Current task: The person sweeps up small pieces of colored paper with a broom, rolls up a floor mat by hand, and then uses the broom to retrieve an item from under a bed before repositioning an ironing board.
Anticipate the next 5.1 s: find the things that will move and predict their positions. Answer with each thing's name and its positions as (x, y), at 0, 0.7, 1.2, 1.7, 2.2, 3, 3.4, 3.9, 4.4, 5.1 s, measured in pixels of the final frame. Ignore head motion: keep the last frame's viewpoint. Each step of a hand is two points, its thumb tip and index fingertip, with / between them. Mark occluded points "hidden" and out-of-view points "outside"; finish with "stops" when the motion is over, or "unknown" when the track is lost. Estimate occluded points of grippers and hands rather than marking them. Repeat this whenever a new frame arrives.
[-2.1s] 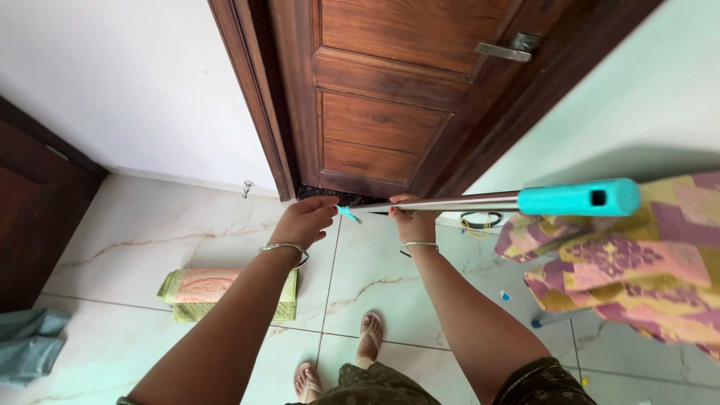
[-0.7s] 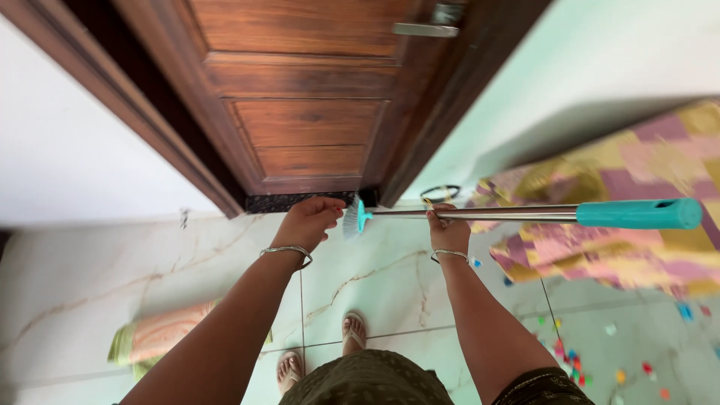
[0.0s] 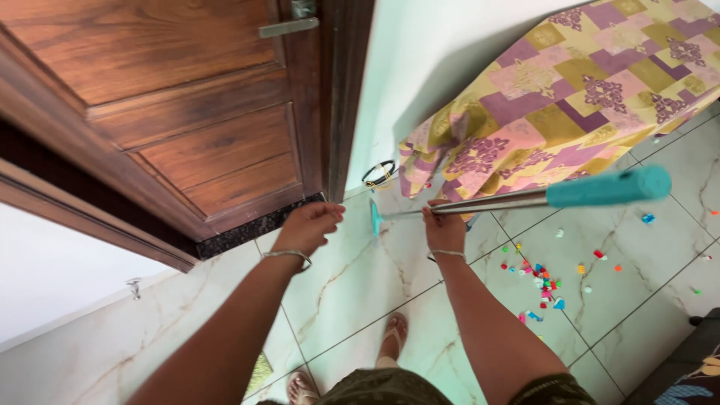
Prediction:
broom with steel pole and turquoise grip: (484, 205) (491, 212) (562, 254) (635, 316) (591, 311) outside outside outside outside outside
pile of small colored pieces: (540, 281) (540, 281) (540, 281) (540, 281) (540, 281) (540, 281) (540, 281) outside outside outside
left hand: (338, 215)/(344, 212) (433, 189)/(434, 189) (476, 214)/(476, 212) (485, 284)/(486, 279) (523, 315)/(520, 311) (679, 353)/(671, 347) (699, 377)/(692, 371) outside outside (708, 284)/(697, 280)
right hand: (424, 211)/(430, 207) (451, 196)/(453, 190) (518, 238)/(521, 234) (554, 291)/(560, 285) (525, 308)/(530, 304) outside (694, 371)/(698, 365) outside outside outside

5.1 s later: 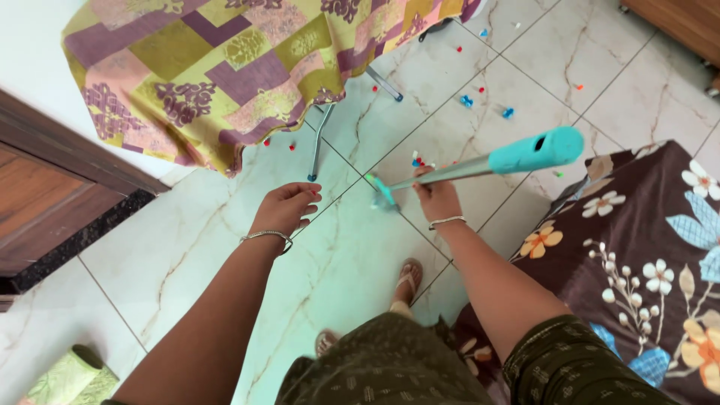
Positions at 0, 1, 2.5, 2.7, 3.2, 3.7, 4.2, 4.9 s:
broom with steel pole and turquoise grip: (456, 172) (522, 84) (620, 86) (611, 81) (478, 88) (464, 72) (546, 48) (566, 18)
pile of small colored pieces: (419, 165) (460, 134) (529, 113) (471, 163) stops
left hand: (310, 193)/(319, 190) (406, 101)/(407, 104) (485, 98)/(487, 101) (461, 94)/(463, 97) (355, 102)/(360, 102) (342, 80)/(348, 81) (447, 29)/(451, 34) outside/(476, 1)
right hand: (413, 183)/(415, 176) (475, 99)/(479, 92) (564, 104)/(567, 98) (548, 96)/(553, 88) (417, 104)/(421, 97) (420, 96)/(423, 89) (499, 62)/(502, 55) (511, 21)/(516, 17)

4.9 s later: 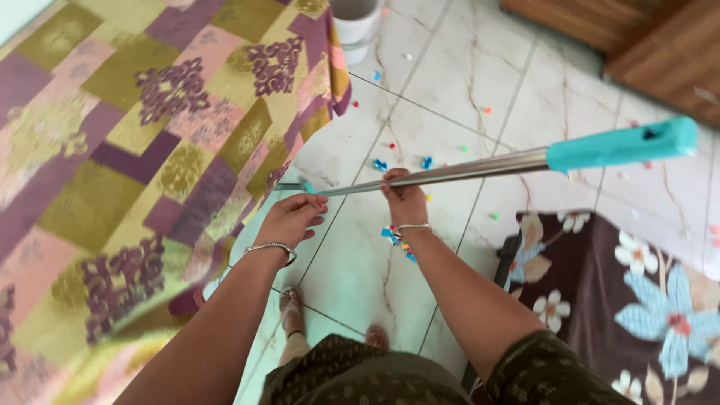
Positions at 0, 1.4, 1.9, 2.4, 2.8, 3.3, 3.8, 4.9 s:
broom with steel pole and turquoise grip: (444, 174) (714, 354) outside outside (555, 375) (580, 206) (571, 184) (484, 95)
pile of small colored pieces: (398, 240) (398, 240) (398, 240) (398, 240) (398, 240) (398, 240) (398, 240) (431, 172)
left hand: (316, 205)/(325, 203) (571, 211)/(573, 221) (596, 229)/(590, 239) (599, 274)/(592, 283) (604, 236)/(597, 245) (598, 131)/(591, 141) (578, 106)/(571, 117) (543, 32)/(535, 42)
right hand: (382, 184)/(385, 178) (622, 288)/(633, 292) (558, 327)/(567, 336) (522, 401)/outside (543, 330)/(550, 340) (572, 179)/(579, 185) (561, 146)/(567, 151) (496, 77)/(498, 83)

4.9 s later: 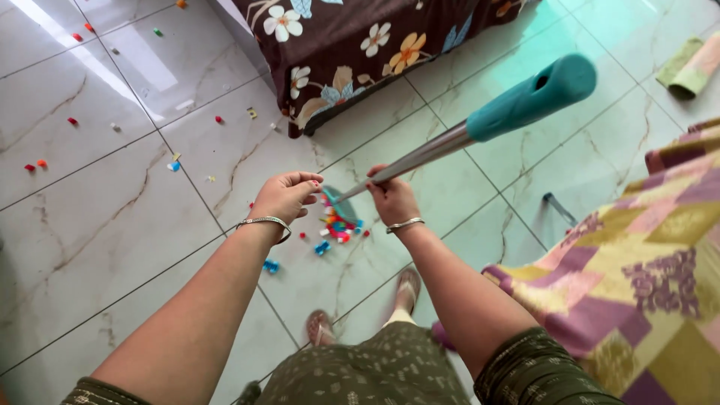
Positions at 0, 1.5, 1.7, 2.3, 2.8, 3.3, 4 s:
broom with steel pole and turquoise grip: (416, 159) (401, 273) (415, 289) (556, 272) (558, 155) (598, 66) outside
pile of small colored pieces: (338, 225) (284, 280) (277, 238) (277, 238) (277, 238) (277, 238) hidden
left hand: (313, 183)/(321, 184) (278, 335)/(287, 326) (272, 339)/(284, 330) (397, 291)/(402, 281) (399, 161)/(405, 160) (461, 38)/(466, 43) outside
right hand: (368, 184)/(372, 176) (342, 307)/(345, 297) (344, 323)/(347, 310) (475, 279)/(471, 270) (482, 163)/(481, 159) (532, 67)/(529, 67) outside

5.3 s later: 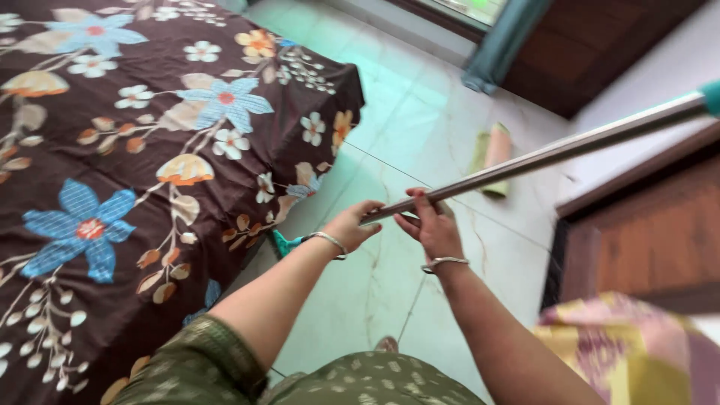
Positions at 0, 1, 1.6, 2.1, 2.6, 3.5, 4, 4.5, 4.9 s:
broom with steel pole and turquoise grip: (456, 189) (398, 89) (423, 108) (452, 120) (428, 153) (363, 193) (352, 184) (349, 188) (343, 194)
left hand: (385, 225)/(386, 203) (370, 151)/(366, 147) (382, 140)/(378, 143) (392, 154)/(390, 159) (375, 175)/(375, 179) (328, 226)/(327, 228) (318, 236)/(317, 237) (308, 244)/(307, 245) (305, 254)/(304, 255)
right hand: (423, 193)/(411, 195) (395, 109)/(384, 93) (432, 105)/(439, 102) (440, 125)/(445, 123) (430, 153)/(432, 150) (380, 193)/(383, 190) (362, 193)/(367, 192) (352, 194)/(345, 182) (357, 194)/(346, 189)

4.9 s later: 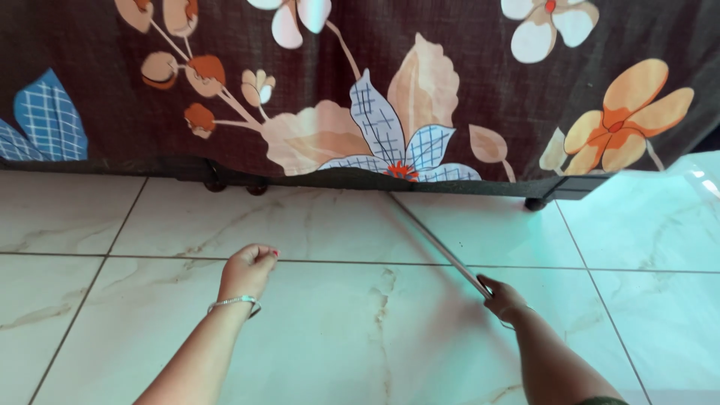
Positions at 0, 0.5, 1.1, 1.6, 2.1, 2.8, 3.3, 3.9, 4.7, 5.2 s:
broom with steel pole and turquoise grip: (467, 273) (475, 283) (497, 264) (479, 258) (391, 258) (416, 250) (501, 265) (418, 263) (425, 268) (496, 272)
left hand: (274, 255)/(277, 256) (271, 262)/(277, 261) (295, 254)/(300, 255) (294, 256)/(300, 257) (294, 259)/(300, 260) (293, 268)/(299, 269) (291, 268)/(297, 270) (280, 277)/(287, 277) (273, 287)/(280, 288) (275, 287)/(283, 288)
right hand: (489, 301)/(479, 273) (499, 303)/(490, 289) (490, 268)/(496, 268) (469, 260)/(472, 266) (384, 263)/(394, 251) (417, 263)/(419, 266) (492, 274)/(492, 283) (414, 274)/(416, 261) (422, 280)/(426, 268) (487, 277)/(485, 284)

